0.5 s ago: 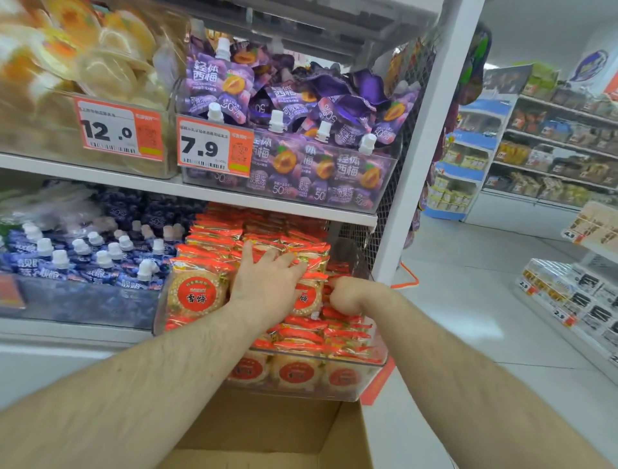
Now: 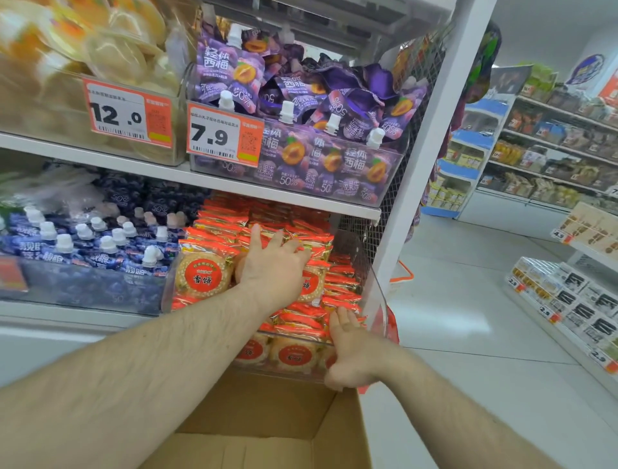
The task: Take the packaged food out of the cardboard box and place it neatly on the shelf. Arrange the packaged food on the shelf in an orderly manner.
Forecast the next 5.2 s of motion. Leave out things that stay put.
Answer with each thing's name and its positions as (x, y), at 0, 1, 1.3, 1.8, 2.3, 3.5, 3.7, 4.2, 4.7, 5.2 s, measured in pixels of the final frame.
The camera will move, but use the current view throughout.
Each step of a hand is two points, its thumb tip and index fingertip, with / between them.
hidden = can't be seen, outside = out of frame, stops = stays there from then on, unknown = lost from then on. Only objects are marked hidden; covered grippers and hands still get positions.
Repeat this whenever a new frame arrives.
clear plastic bin of rice cracker packs: (278, 298) (270, 294) (274, 293) (273, 269) (275, 272) (280, 281) stops
open brown cardboard box: (261, 427) (261, 427) (261, 427) (261, 427) (261, 427) (261, 427) (261, 427) (261, 427) (261, 427) outside
left hand: (304, 269)/(308, 245) (181, 298)/(174, 293) (191, 299)/(180, 295) (194, 297)/(188, 262) (196, 311)/(197, 278) (194, 390)/(217, 358) (182, 461)/(204, 433) outside/(215, 467) outside outside
right hand: (330, 376)/(334, 305) (293, 357)/(309, 327) (317, 373)/(317, 355) (318, 296)/(317, 290) (314, 306)/(316, 301) (264, 370)/(247, 319) (262, 446)/(250, 406) outside/(244, 460) outside outside

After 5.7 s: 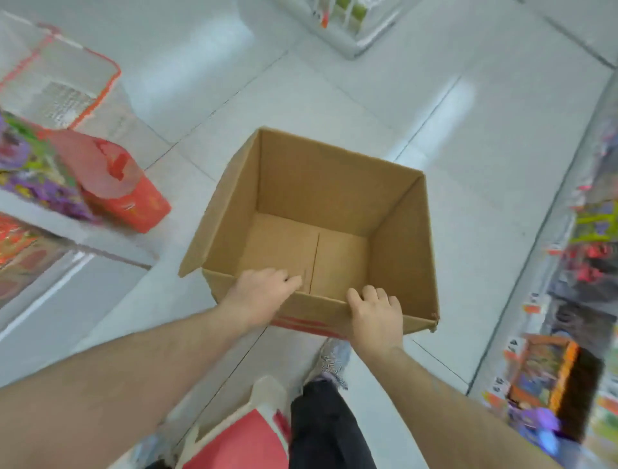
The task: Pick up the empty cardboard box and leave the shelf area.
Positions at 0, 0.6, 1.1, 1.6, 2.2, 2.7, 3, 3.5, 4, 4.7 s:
open brown cardboard box: (317, 237) (536, 149) outside outside outside outside outside outside outside outside
left hand: (264, 293)/(291, 282) (542, 105)/(565, 103) outside outside outside outside outside outside outside outside
right hand: (367, 343)/(358, 316) outside outside outside outside outside outside outside outside outside

